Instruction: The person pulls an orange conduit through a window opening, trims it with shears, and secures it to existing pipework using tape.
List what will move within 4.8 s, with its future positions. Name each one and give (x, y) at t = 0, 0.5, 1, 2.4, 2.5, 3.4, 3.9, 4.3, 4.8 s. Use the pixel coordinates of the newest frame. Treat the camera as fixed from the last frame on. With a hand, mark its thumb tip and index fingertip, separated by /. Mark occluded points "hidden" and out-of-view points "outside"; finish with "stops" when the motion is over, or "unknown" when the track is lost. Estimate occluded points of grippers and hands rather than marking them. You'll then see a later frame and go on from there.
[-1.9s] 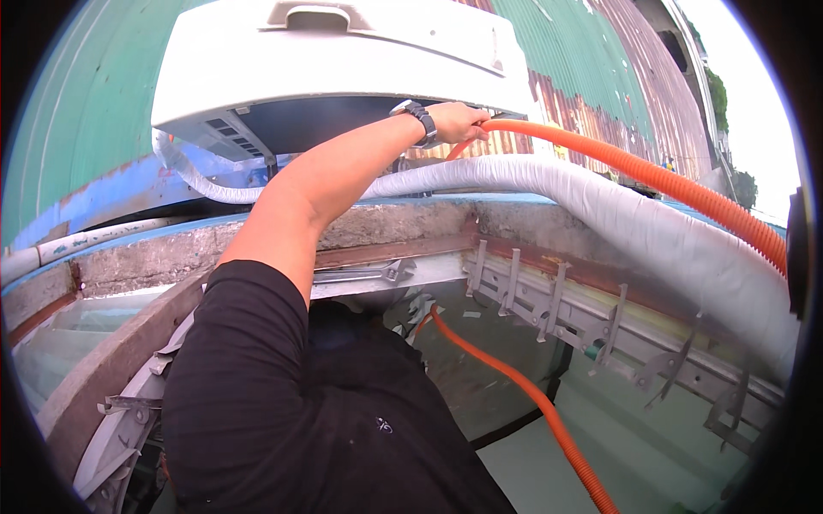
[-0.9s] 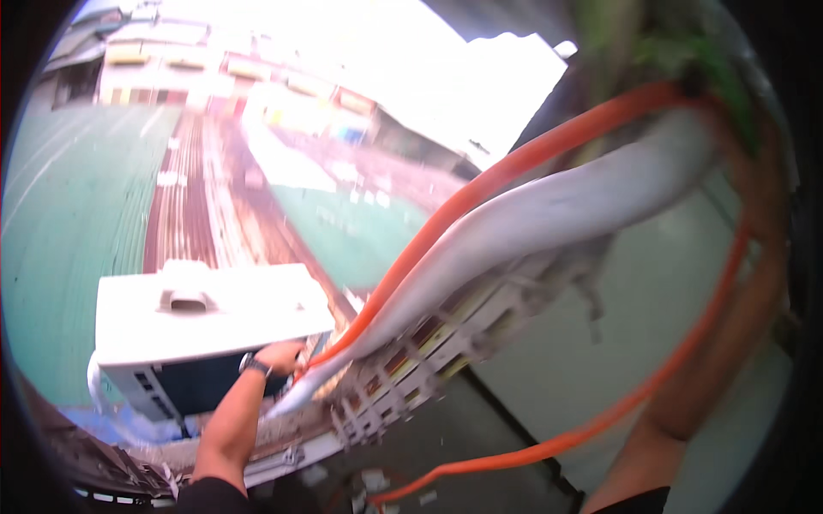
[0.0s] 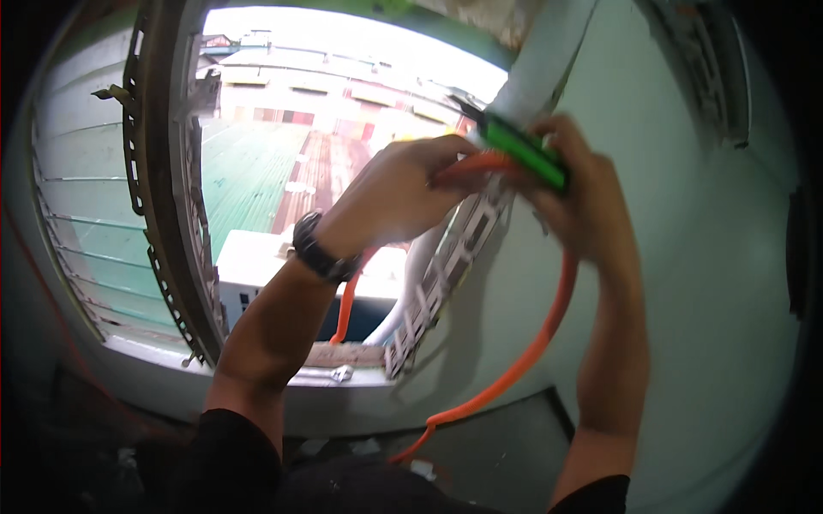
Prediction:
orange corrugated conduit: (473, 164) (372, 364) (361, 364) (356, 385) (351, 387) (318, 383) (324, 384) (319, 378) (322, 356)
green-handled cutter: (518, 146) (415, 380) (409, 387) (388, 411) (377, 422) (375, 414) (370, 413) (364, 413) (355, 399)
small orange tape roll: hidden (319, 380) hidden (259, 370) stops
left hand: (462, 177)/(468, 149) (331, 373)/(319, 358) (268, 378)/(269, 359) (360, 390)/(352, 388) (360, 393)/(352, 391) (362, 396)/(361, 393) (365, 389)/(365, 391) (362, 385)/(361, 395) (356, 375)/(349, 390)
right hand: (513, 179)/(532, 144) (400, 398)/(404, 385) (396, 400)/(403, 391) (381, 418)/(381, 408) (375, 419)/(376, 410) (368, 421)/(378, 417) (360, 419)/(374, 411) (355, 416)/(368, 407) (348, 401)/(357, 393)

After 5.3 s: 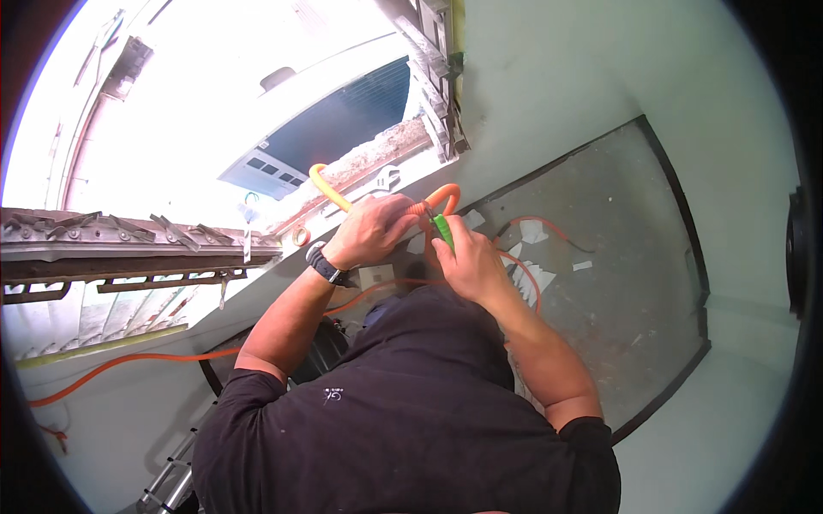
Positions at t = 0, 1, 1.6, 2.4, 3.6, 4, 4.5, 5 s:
orange corrugated conduit: (343, 203) (345, 199) (350, 175) (343, 191) (333, 180) (341, 179) (327, 173) (320, 176)
green-handled cutter: (441, 230) (437, 257) (482, 229) (438, 241) (423, 219) (426, 216) (440, 196) (438, 211)
left hand: (414, 220)/(412, 211) (414, 229)/(418, 215) (393, 206)/(401, 187) (400, 222)/(416, 205) (390, 197)/(408, 188) (396, 192)/(414, 179) (383, 185)/(395, 172) (379, 204)/(414, 198)
right hand: (437, 242)/(446, 223) (440, 262)/(451, 253) (481, 241)/(470, 224) (428, 258)/(425, 217) (412, 239)/(412, 195) (417, 229)/(419, 186) (429, 206)/(432, 172) (435, 226)/(417, 193)

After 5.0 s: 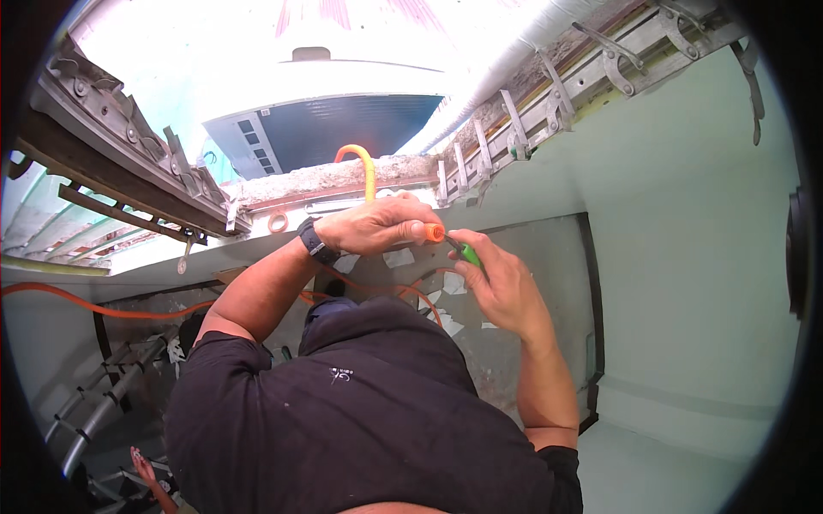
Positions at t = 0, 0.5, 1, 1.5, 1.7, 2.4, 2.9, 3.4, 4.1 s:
orange corrugated conduit: (369, 180) (367, 182) (368, 185) (368, 183) (368, 182) (380, 177) (311, 139) (309, 104) hidden
green-handled cutter: (468, 253) (466, 259) (459, 260) (453, 253) (456, 255) (465, 261) (393, 210) (382, 204) (381, 214)
left hand: (426, 230)/(441, 233) (431, 235)/(444, 233) (428, 232)/(442, 237) (431, 227)/(443, 232) (425, 224)/(441, 233) (412, 235)/(425, 226) (303, 119)/(312, 109) (304, 104)/(313, 93) unknown
right hand: (460, 264)/(456, 233) (460, 271)/(460, 243) (454, 270)/(455, 242) (444, 264)/(450, 234) (448, 267)/(453, 238) (446, 270)/(455, 237) (396, 218)/(385, 199) (387, 207)/(376, 189) unknown

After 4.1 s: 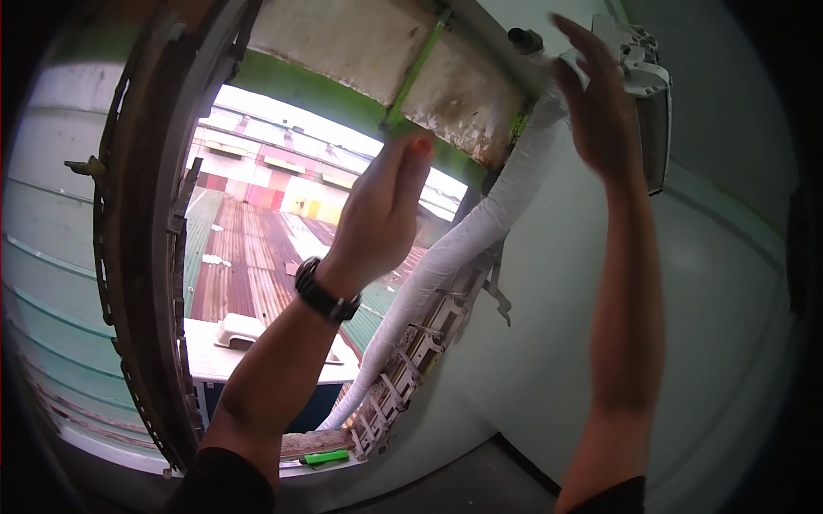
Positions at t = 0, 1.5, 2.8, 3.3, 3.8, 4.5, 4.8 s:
orange corrugated conduit: (420, 146) (352, 314) (346, 283) hidden hidden (330, 356) (330, 356)
small orange tape roll: (238, 468) (238, 468) (238, 468) (238, 468) (238, 466) (337, 450) (347, 449)
drain hose with black end fitting: (525, 41) (472, 143) (473, 126) hidden hidden hidden hidden
left hand: (422, 166)/(421, 147) (455, 164)/(451, 153) (463, 149)/(456, 156) unknown
right hand: (554, 74)/(552, 37) (485, 145)/(474, 139) (483, 142)/(473, 119) (286, 483)/(280, 471) (246, 475)/(243, 471) (345, 449)/(347, 439) (358, 454)/(354, 438)

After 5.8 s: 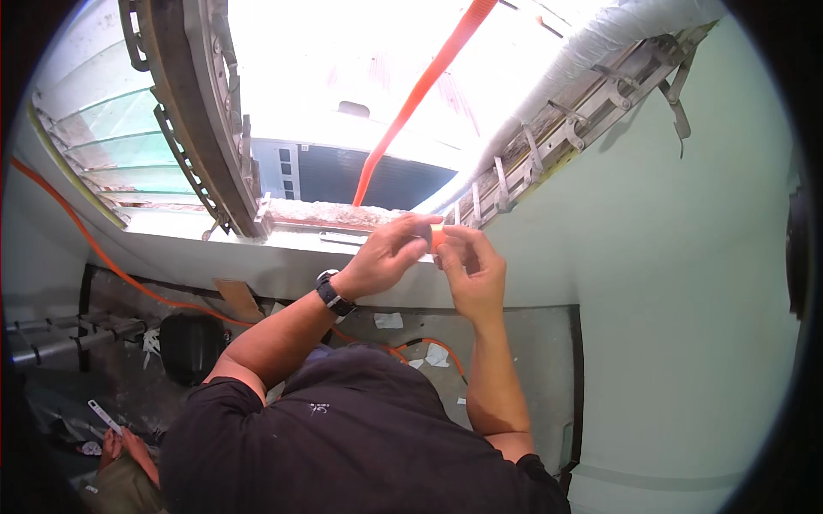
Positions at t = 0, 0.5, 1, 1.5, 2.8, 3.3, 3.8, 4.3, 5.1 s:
small orange tape roll: (435, 239) (431, 256) (435, 253) (435, 241) (431, 252) (434, 246) (441, 240) stops
left hand: (425, 248)/(437, 220) (424, 273)/(440, 242) (421, 267)/(442, 240) (421, 259)/(440, 232) (417, 268)/(431, 234) (423, 265)/(429, 231) (428, 260)/(431, 226) stops
right hand: (442, 247)/(445, 232) (446, 263)/(447, 253) (440, 257)/(446, 248) (443, 246)/(446, 238) (440, 264)/(442, 246) (443, 255)/(449, 248) (451, 250)/(460, 239) (448, 251)/(455, 237) (446, 256)/(459, 247)

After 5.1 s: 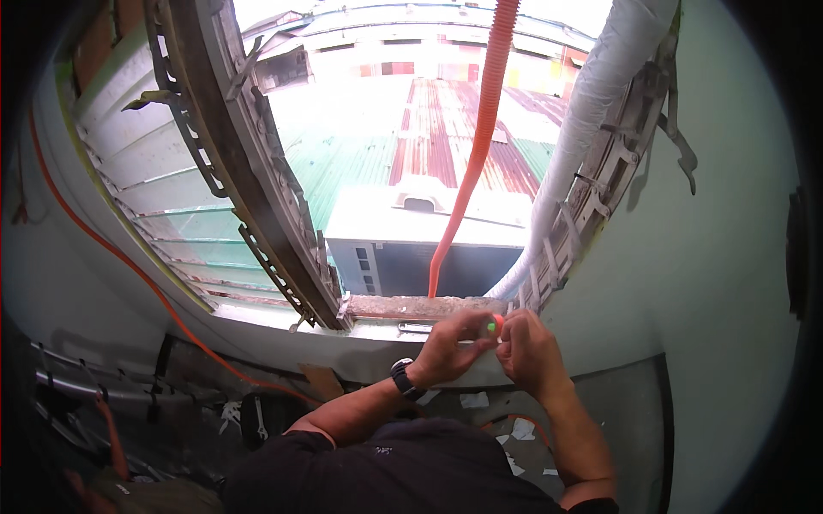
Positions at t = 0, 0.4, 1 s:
right hand: (502, 339)/(510, 330) (503, 324)/(503, 306) (495, 325)/(504, 320)

